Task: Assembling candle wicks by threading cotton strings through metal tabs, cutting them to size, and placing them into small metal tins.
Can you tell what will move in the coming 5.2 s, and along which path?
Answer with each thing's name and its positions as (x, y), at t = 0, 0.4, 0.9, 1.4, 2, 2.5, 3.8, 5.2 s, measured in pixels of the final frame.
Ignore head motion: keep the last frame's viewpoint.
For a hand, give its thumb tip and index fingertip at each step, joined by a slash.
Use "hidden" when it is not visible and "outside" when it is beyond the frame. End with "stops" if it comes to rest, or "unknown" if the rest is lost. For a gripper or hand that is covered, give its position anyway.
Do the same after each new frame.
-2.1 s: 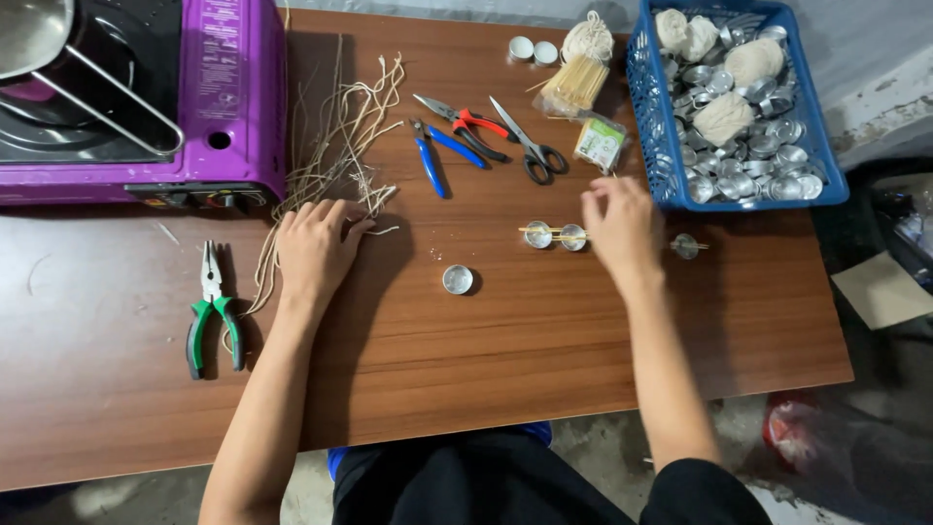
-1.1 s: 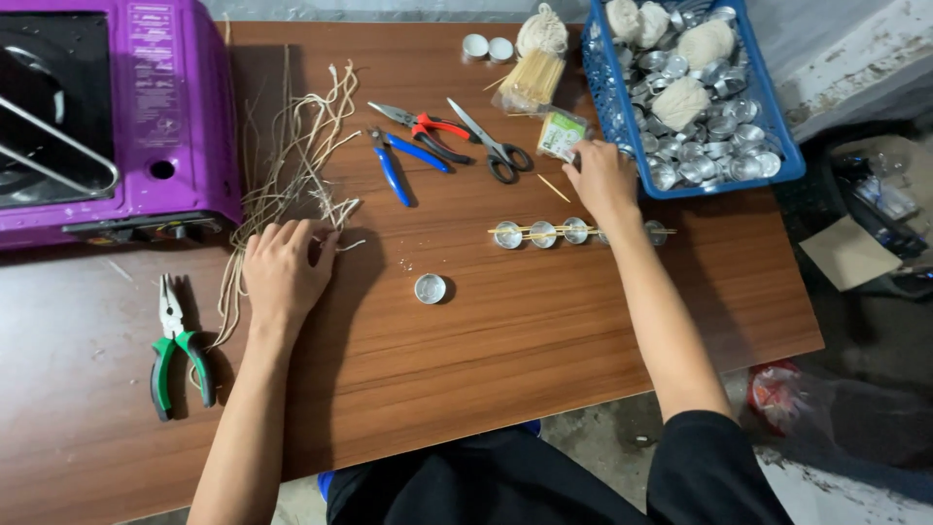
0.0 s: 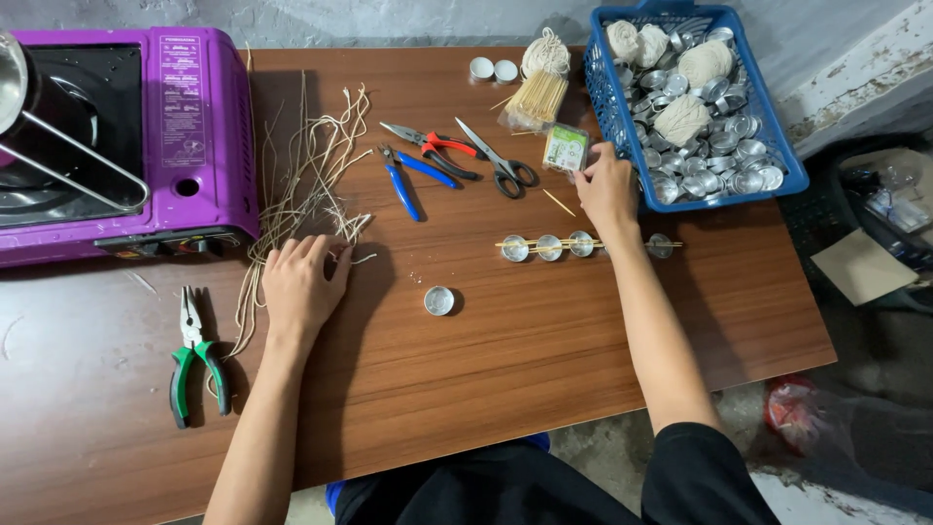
wooden toothpick: (558, 201) (558, 201) (558, 201) (558, 201) (558, 201) hidden (461, 337) (457, 339)
wooden toothpick: hidden hidden (576, 172) (588, 184) (564, 189) (563, 193) (458, 336) (457, 341)
right hand: (578, 174)/(594, 154) (576, 176)/(597, 155) (585, 172)/(599, 150) (605, 203)/(607, 185) (565, 202)/(573, 193) (564, 203)/(570, 204) (465, 341)/(468, 332) (491, 192)/(500, 174)

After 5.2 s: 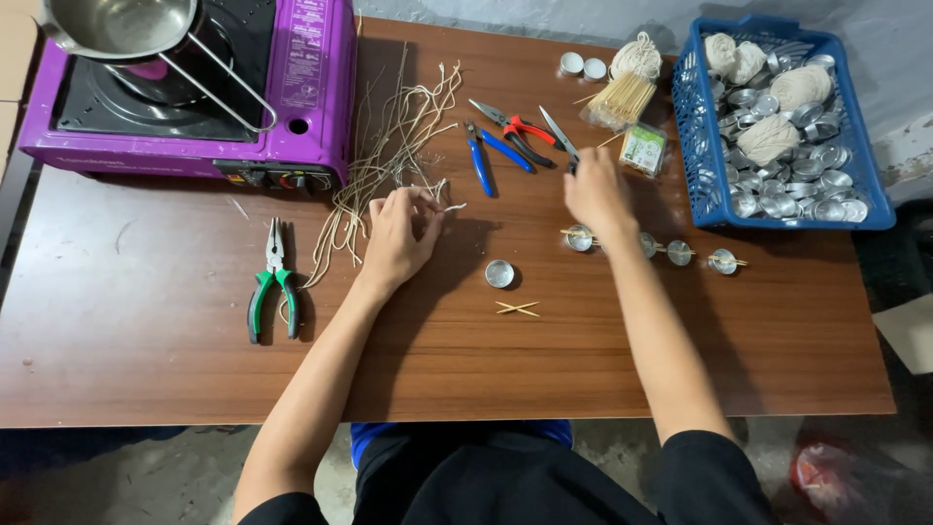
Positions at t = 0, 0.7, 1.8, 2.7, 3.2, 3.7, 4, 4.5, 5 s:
black-handled scissors: (570, 147) (585, 154) (476, 247) (469, 251) (517, 224) (601, 160) (595, 167) (577, 160) (574, 160)
short piece of cotton wick: hidden hidden hidden (464, 216) (465, 221) (465, 221) (467, 221) (457, 250) (465, 269)
left hand: (442, 219)/(429, 204) (440, 218)/(426, 202) (443, 217)/(427, 208) (445, 222)/(432, 209) (428, 208)/(416, 193) (435, 219)/(436, 212) (461, 228)/(455, 223) (456, 254)/(446, 245) (463, 258)/(456, 254)
right hand: (565, 180)/(576, 163) (586, 179)/(591, 159) (462, 267)/(469, 275) (467, 279)/(473, 290) (505, 239)/(508, 244) (602, 189)/(607, 170) (592, 195)/(599, 183) (581, 187)/(586, 174) (577, 183)/(582, 175)

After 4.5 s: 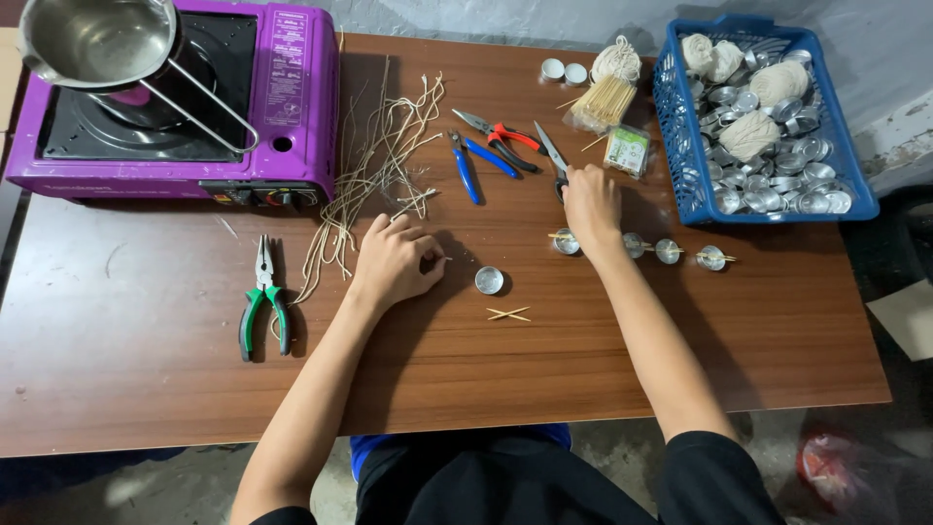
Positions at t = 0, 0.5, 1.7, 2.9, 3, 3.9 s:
short piece of cotton wick: (445, 258) (452, 277) stops
left hand: (444, 262)/(433, 254) (450, 265)/(443, 262) (401, 206)/(398, 193) (399, 202)/(376, 177) (398, 199)/(378, 175) (380, 192)/(380, 184)
right hand: (567, 190)/(571, 177) (562, 186)/(567, 178) (438, 214)/(433, 189) (424, 208)/(434, 182) (422, 213)/(431, 182) (494, 180)/(510, 155)

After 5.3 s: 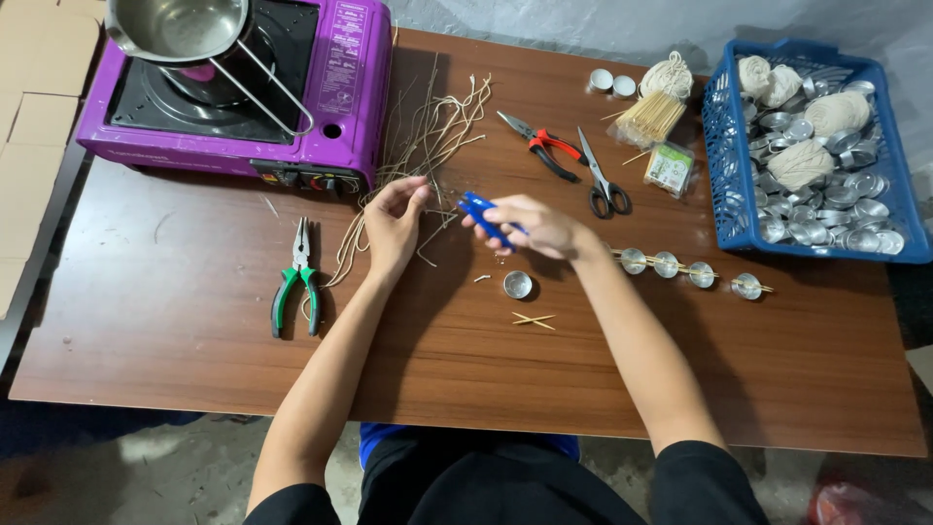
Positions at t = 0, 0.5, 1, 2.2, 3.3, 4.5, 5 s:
blue-handled wire cutters: (481, 214) (462, 205) (456, 205) (472, 187) (474, 195) (451, 156) (449, 155)
left hand: (428, 187)/(423, 176) (426, 188)/(427, 173) (428, 187)/(428, 171) (390, 175)/(386, 160) (389, 177)/(399, 175) (406, 184)/(417, 174) (411, 186)/(413, 168)
right hand: (486, 212)/(472, 223) (463, 205)/(454, 220) (459, 201)/(452, 223) (481, 178)/(462, 189) (506, 188)/(460, 144) (483, 174)/(432, 121) (469, 158)/(435, 119)

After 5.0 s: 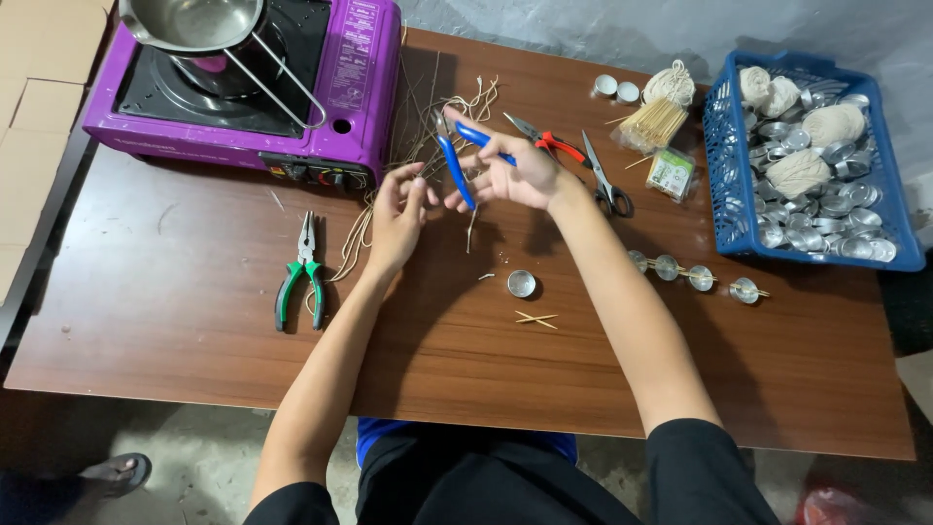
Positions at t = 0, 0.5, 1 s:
blue-handled wire cutters: (459, 150) (489, 163) (596, 138)
left hand: (418, 181)/(421, 164) (450, 196)/(443, 169) (447, 191)/(449, 165)
right hand: (479, 154)/(445, 115) (514, 158)/(474, 139) (577, 156)/(595, 117)

